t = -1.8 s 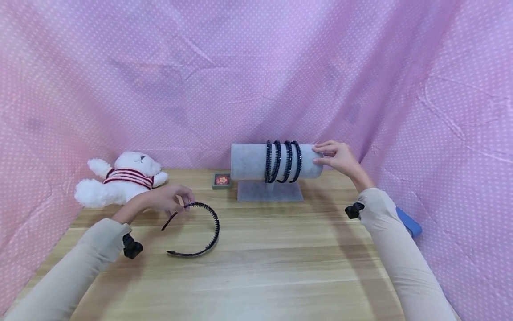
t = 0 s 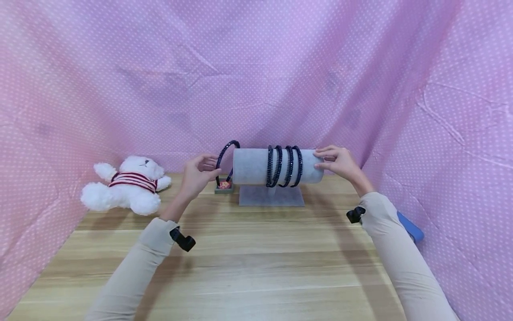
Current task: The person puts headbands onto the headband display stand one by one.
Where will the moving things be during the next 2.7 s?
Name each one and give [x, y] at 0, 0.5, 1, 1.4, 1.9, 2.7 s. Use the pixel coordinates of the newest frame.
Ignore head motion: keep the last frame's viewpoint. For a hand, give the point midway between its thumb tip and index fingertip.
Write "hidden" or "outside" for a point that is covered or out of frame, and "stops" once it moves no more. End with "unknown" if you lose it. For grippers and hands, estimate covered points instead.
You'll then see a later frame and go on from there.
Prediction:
black toothed headband: [229, 144] [238, 154] [239, 156] [241, 157] [248, 160] [256, 160]
left hand: [216, 165] [231, 172] [232, 165] [236, 151] [247, 159] [226, 150]
right hand: [315, 159] [315, 159] [315, 159] [315, 159] [315, 159] [326, 154]

